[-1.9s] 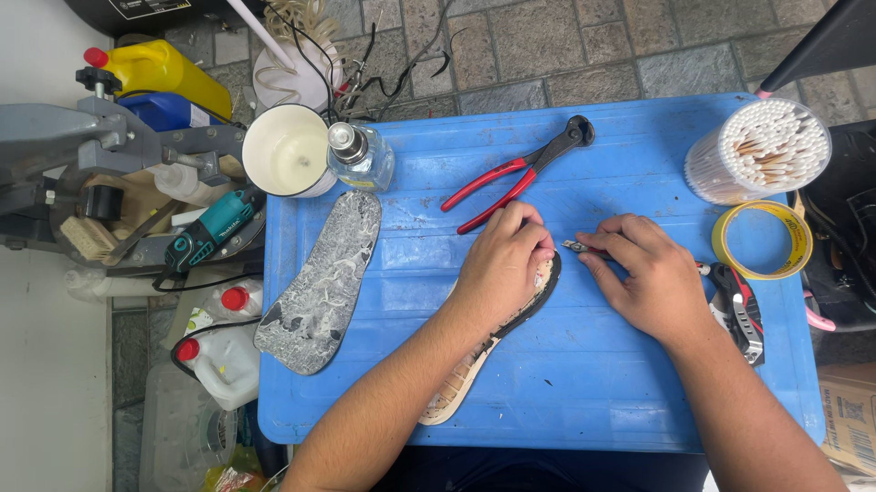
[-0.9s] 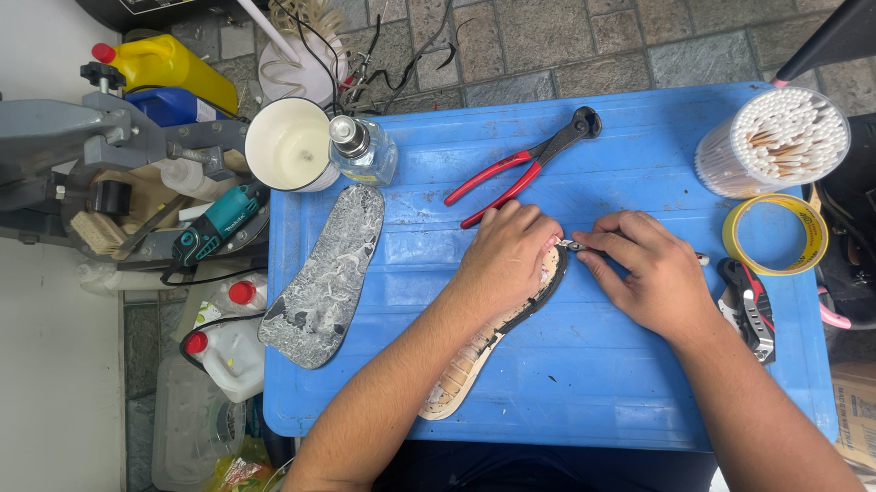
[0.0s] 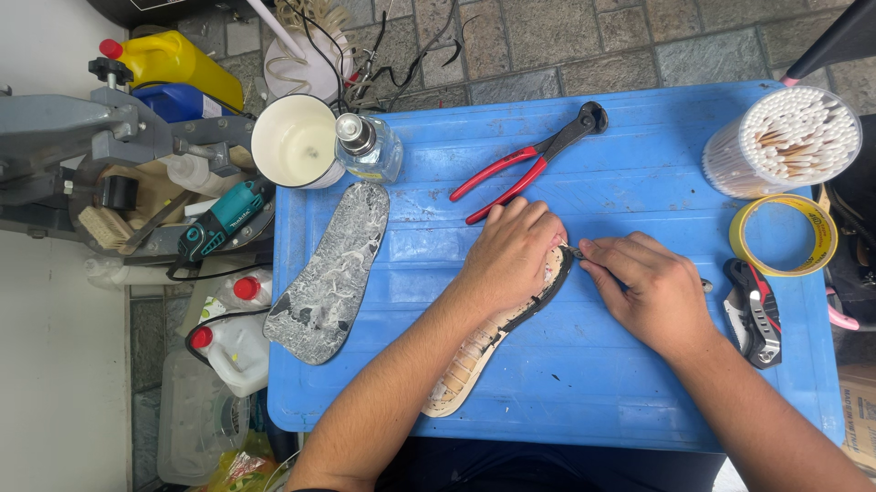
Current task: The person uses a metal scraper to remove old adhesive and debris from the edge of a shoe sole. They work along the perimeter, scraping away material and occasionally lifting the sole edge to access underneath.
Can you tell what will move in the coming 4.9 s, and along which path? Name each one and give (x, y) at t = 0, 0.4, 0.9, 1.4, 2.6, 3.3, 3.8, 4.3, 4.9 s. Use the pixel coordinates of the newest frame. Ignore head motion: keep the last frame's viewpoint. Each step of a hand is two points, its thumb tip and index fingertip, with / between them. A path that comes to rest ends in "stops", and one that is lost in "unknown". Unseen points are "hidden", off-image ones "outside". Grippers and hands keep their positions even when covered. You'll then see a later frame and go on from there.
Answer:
beige shoe sole with black edge: (494, 321) (494, 321) (495, 319) (497, 319) (514, 305) stops
slim metal scraper knife with red and black handle: (638, 268) (639, 268) (636, 258) (642, 258) (644, 240) (643, 249) stops
left hand: (545, 249)/(557, 245) (541, 250)/(557, 245) (558, 237)/(561, 237) (549, 240)/(557, 242) (564, 208)/(557, 204) (560, 211)/(558, 204) (563, 212)/(561, 209) (565, 236)/(567, 226) (565, 235)/(565, 231)
right hand: (584, 265)/(584, 249) (586, 268)/(585, 254) (586, 257)/(586, 242) (589, 269)/(581, 252) (584, 233)/(593, 228) (583, 245)/(595, 233) (587, 248)/(599, 240) (582, 243)/(594, 229) (585, 243)/(597, 233)

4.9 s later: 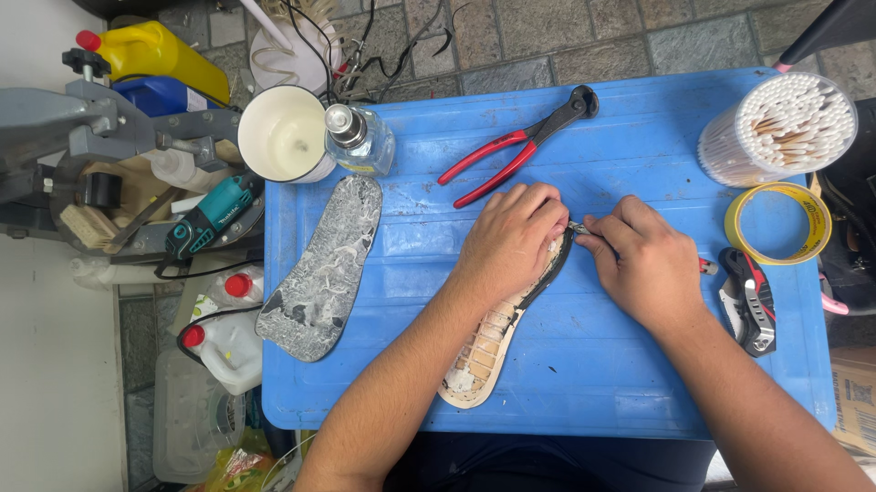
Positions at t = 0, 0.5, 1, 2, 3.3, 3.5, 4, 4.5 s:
left hand: (559, 230)/(559, 225) (554, 227)/(557, 220) (556, 229)/(556, 229) (550, 231)/(555, 228) (561, 217)/(561, 212) (563, 213)/(566, 217) stops

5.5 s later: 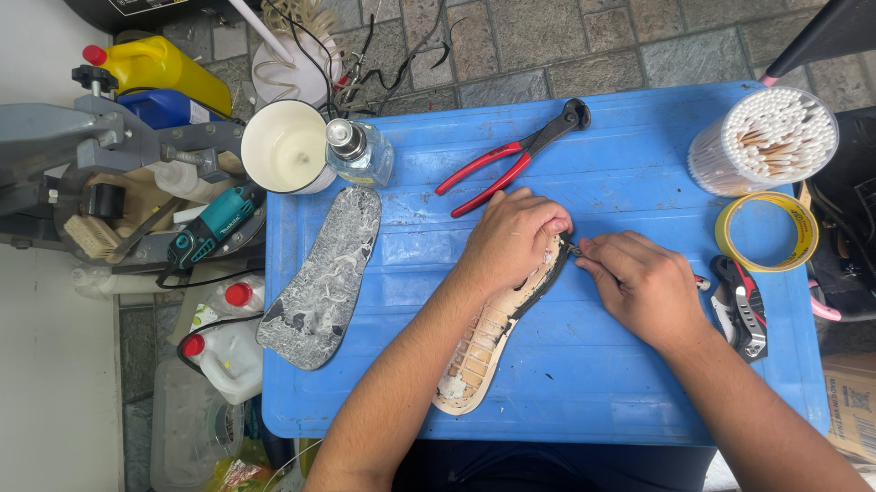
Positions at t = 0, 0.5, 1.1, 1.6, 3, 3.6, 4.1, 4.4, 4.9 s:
beige shoe sole with black edge: (498, 307) (509, 304) (518, 305) stops
slim metal scraper knife with red and black handle: (635, 264) (635, 264) (634, 249) (633, 255) (630, 274) (632, 276) (632, 283) (631, 286) (631, 291)
left hand: (560, 219)/(564, 230) (556, 202)/(559, 209) (548, 216)/(552, 196) stops
right hand: (580, 261)/(587, 253) (586, 249)/(597, 242) (581, 236)/(586, 222) (578, 239)/(588, 231) (578, 253)/(588, 247) (577, 259)/(586, 251) (577, 262)/(587, 257) (576, 265)/(586, 260) (578, 268)/(588, 266)

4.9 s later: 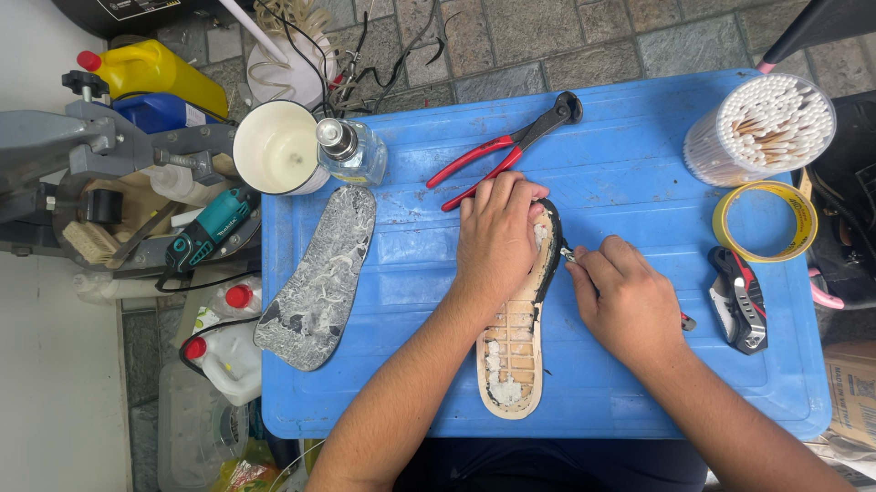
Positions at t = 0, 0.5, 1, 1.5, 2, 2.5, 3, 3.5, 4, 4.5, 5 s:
slim metal scraper knife with red and black handle: (626, 287) (628, 260) (619, 256) (626, 265) (635, 238) (626, 228) (628, 225) (632, 237) (635, 247) (630, 255) (626, 228)
left hand: (539, 207)/(542, 194) (532, 272)/(532, 222) (532, 251)/(532, 213) (527, 248)/(533, 212) (541, 260)/(528, 192) (531, 235)/(534, 185) (534, 232)/(536, 188) (538, 231)/(538, 189) (537, 230)/(538, 190) (536, 231)/(535, 190) (540, 234)/(545, 194)
right hand: (571, 265)/(582, 263) (571, 252)/(576, 243) (562, 245)/(572, 236) (574, 252)/(582, 240) (585, 231)/(588, 216) (574, 225)/(576, 208) (573, 226)/(575, 211) (579, 234)/(580, 222) (577, 242)/(584, 232) (573, 245)/(581, 235) (571, 227)/(577, 213)

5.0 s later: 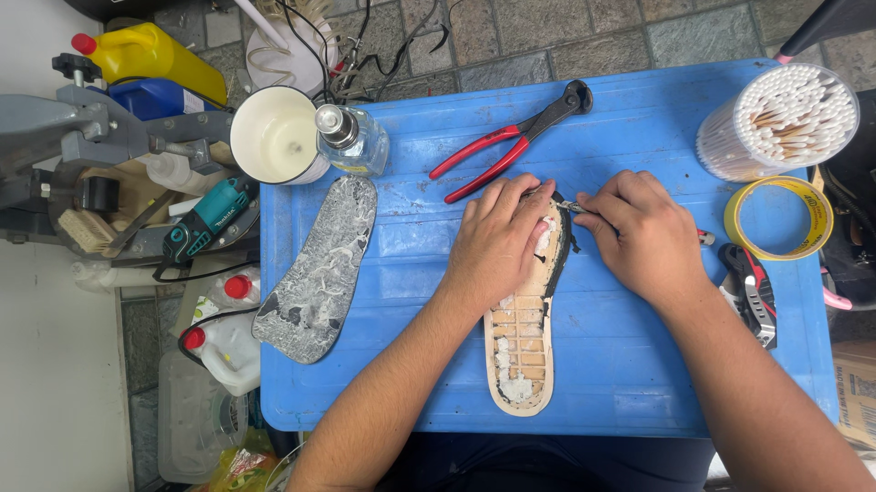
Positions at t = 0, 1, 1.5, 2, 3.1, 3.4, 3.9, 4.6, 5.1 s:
slim metal scraper knife with red and black handle: (635, 220) (641, 248) (642, 260) (643, 234) (639, 243) (639, 247) (639, 250) (634, 269) (639, 250)
left hand: (546, 226)/(551, 184) (540, 222)/(550, 183) (539, 224)/(552, 184) (551, 227)/(559, 197) (550, 233)/(562, 210) (554, 233)/(567, 215) (551, 239)/(568, 217) (550, 234)/(549, 224) (533, 220)/(531, 214)
right hand: (578, 218)/(584, 204) (581, 246)/(587, 233) (582, 258)/(588, 244) (594, 224)/(600, 212) (582, 242)/(588, 228) (584, 247)/(588, 232) (579, 250)/(586, 236) (580, 256)/(586, 251) (587, 239)/(593, 225)

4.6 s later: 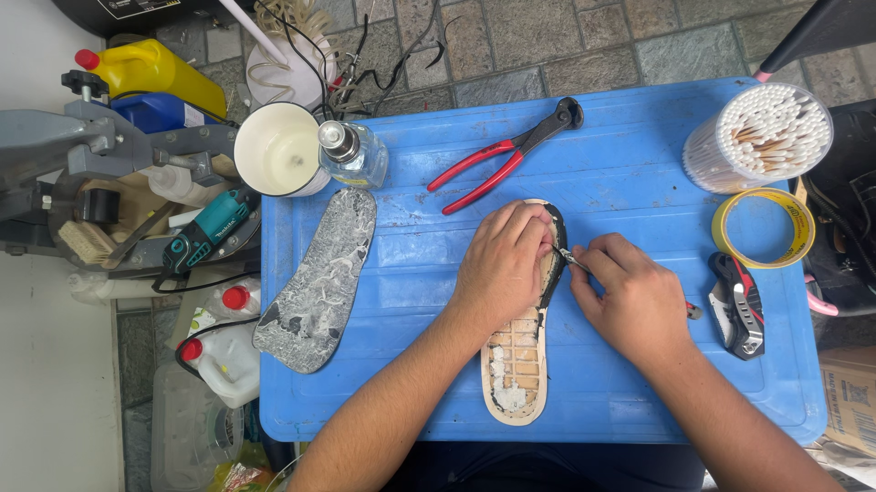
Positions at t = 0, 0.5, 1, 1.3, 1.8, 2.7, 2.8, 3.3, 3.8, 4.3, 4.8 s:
slim metal scraper knife with red and black handle: (628, 280) (633, 261) (625, 230) (625, 233) (632, 246) (627, 232) (628, 234) (634, 242) (631, 241) (641, 239) (639, 244)
left hand: (546, 245)/(544, 236) (528, 232)/(527, 226) (534, 238)/(541, 199) (531, 239)/(536, 202) (532, 239)/(538, 204) (532, 236)/(537, 198) (532, 236)/(535, 198) (527, 247)/(550, 205) (549, 247)/(551, 220) (539, 238)/(526, 229) (534, 231)/(557, 199)
right hand: (575, 267)/(580, 262) (581, 250)/(588, 237) (568, 229)/(572, 216) (570, 233)/(576, 222) (572, 240)/(579, 230) (571, 231)/(575, 220) (569, 235)/(576, 224) (577, 236)/(585, 226) (579, 234)/(583, 223) (603, 232)/(600, 209) (590, 240)/(590, 219)

